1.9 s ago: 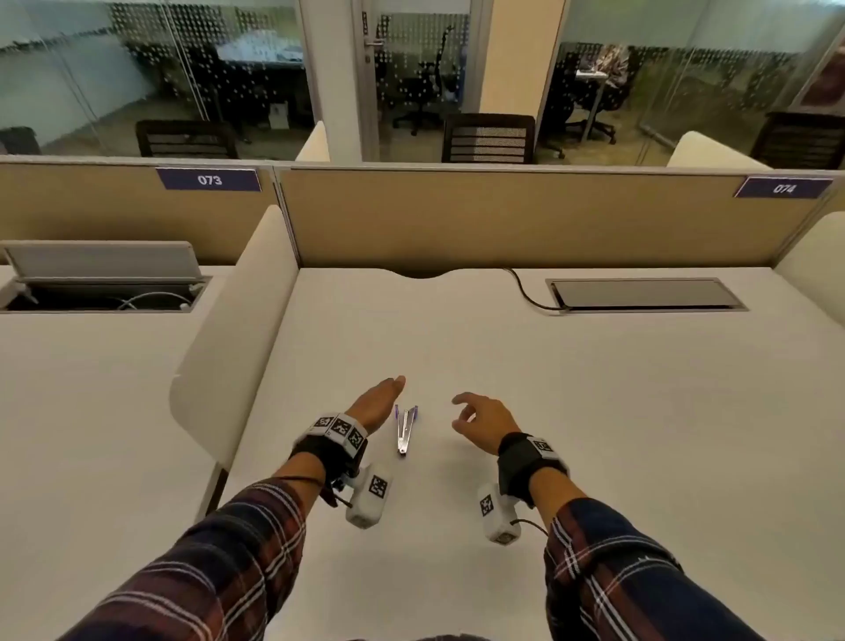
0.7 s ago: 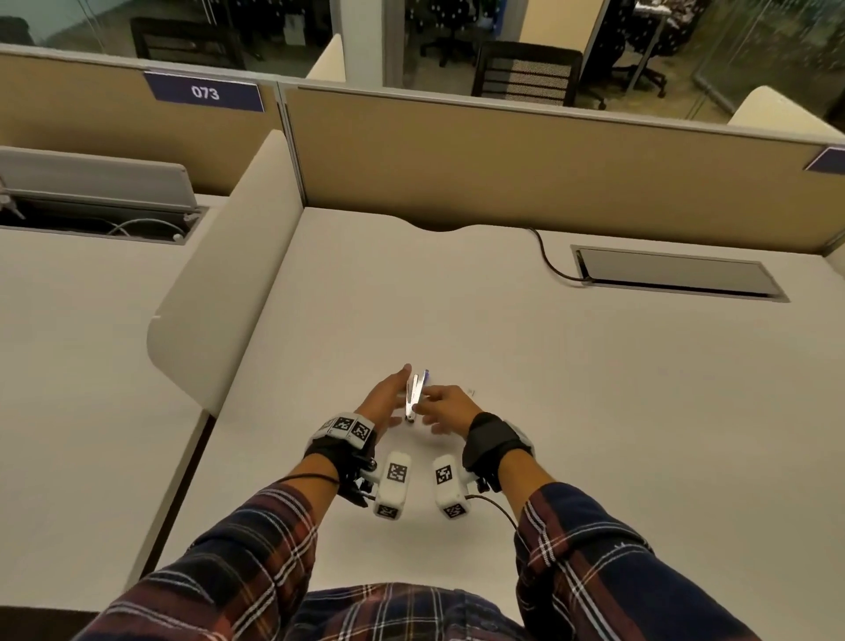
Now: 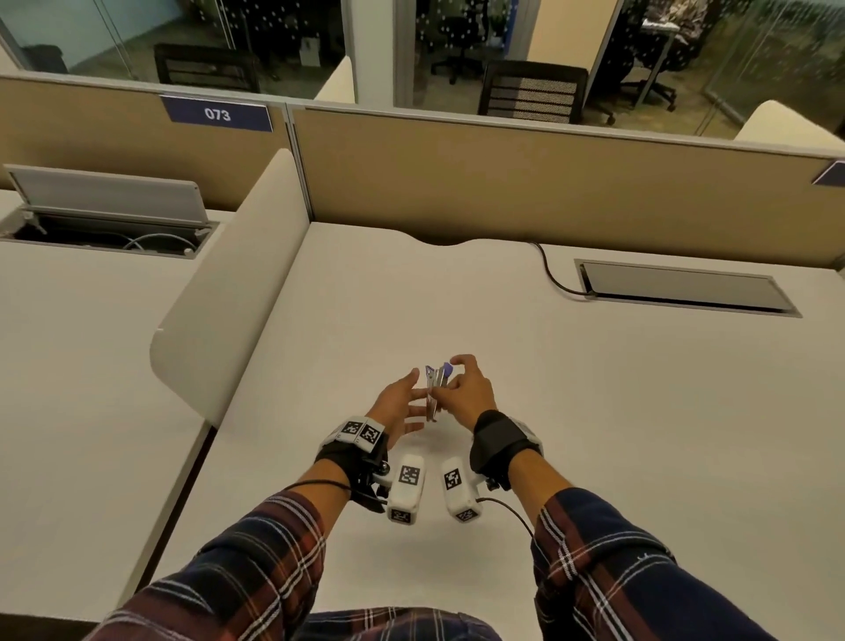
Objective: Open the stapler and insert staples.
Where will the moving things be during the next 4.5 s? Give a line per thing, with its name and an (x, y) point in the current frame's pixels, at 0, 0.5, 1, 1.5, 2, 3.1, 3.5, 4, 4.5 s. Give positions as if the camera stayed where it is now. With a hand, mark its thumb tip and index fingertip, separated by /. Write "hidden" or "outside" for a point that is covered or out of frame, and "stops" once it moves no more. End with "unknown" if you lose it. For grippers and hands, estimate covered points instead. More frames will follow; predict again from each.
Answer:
small blue and silver stapler: (436, 389) (425, 391) (424, 379) (428, 377) (407, 366) (391, 383) (398, 396) stops
left hand: (417, 373)/(433, 388) (422, 387)/(434, 396) (422, 373)/(432, 385) (426, 364)/(430, 377) (409, 366)/(409, 366) (396, 359)/(404, 368) (406, 364)/(414, 387) (406, 379)/(416, 392) (400, 391)/(410, 394)
right hand: (433, 390)/(445, 368) (421, 392)/(423, 366) (419, 376)/(420, 354) (422, 372)/(425, 354) (403, 367)/(406, 350) (479, 405)/(470, 393) (487, 407)/(480, 397) (469, 410)/(473, 408) (473, 408)/(474, 409)

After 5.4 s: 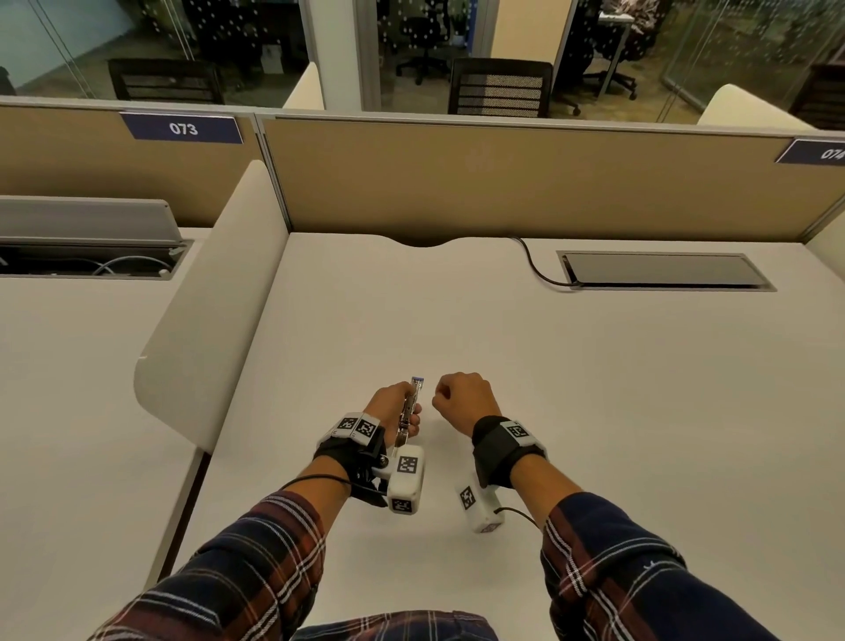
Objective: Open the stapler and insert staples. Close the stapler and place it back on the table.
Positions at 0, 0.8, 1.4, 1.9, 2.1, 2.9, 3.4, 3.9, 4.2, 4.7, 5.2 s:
strip of staples: hidden hidden hidden hidden (440, 387) (448, 381) (446, 373) (443, 371) (440, 369) (437, 368) hidden
left hand: (411, 396)/(416, 399) (417, 413)/(423, 409) (413, 420)/(421, 409) (416, 422)/(435, 406) (421, 424)/(444, 403) (433, 415)/(441, 405) (434, 406)/(438, 402) (431, 403)/(435, 404) (433, 403)/(439, 396) (423, 394)/(435, 395) (414, 394)/(426, 393)
right hand: (440, 394)/(439, 400) (430, 392)/(420, 399) (425, 399)/(422, 409) (428, 405)/(422, 406) (430, 400)/(428, 397) (432, 378)/(439, 385) (430, 376)/(437, 372) (431, 375)/(434, 372) (428, 376)/(430, 369) (427, 376)/(428, 369) (436, 377)/(427, 361)

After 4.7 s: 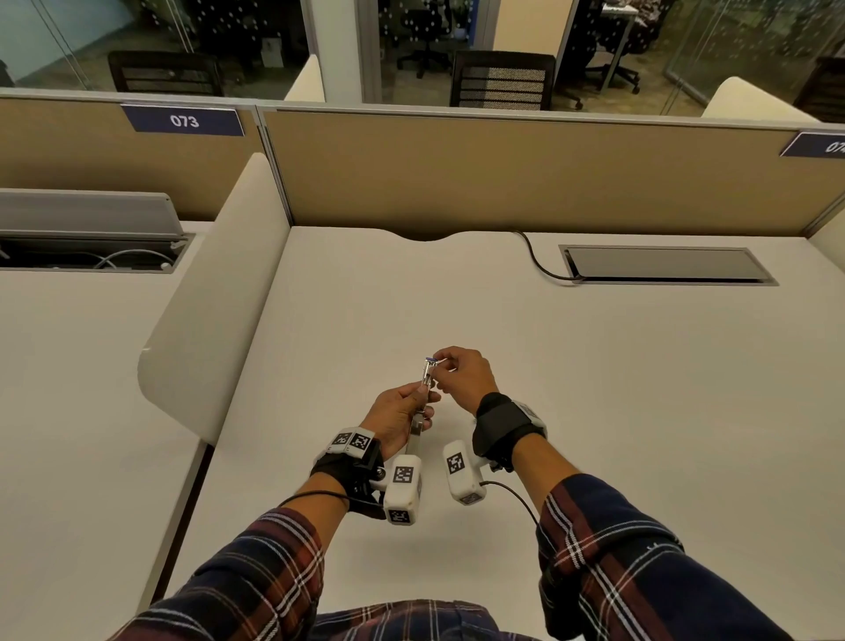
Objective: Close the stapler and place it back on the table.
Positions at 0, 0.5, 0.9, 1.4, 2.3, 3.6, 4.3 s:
small blue and silver stapler: (422, 400) (414, 397) (413, 401) (429, 385) (419, 392) (443, 387) (455, 397)
left hand: (425, 387)/(438, 388) (417, 387)/(428, 385) (412, 382)/(419, 383) (411, 370)/(438, 387) (405, 369)/(432, 392) (399, 390)/(383, 378) (399, 431)/(382, 391)
right hand: (429, 369)/(430, 362) (438, 370)/(430, 354) (417, 443)/(424, 380) (412, 397)/(419, 370) (406, 395)/(426, 395) (429, 394)/(451, 392) (443, 405)/(465, 401)

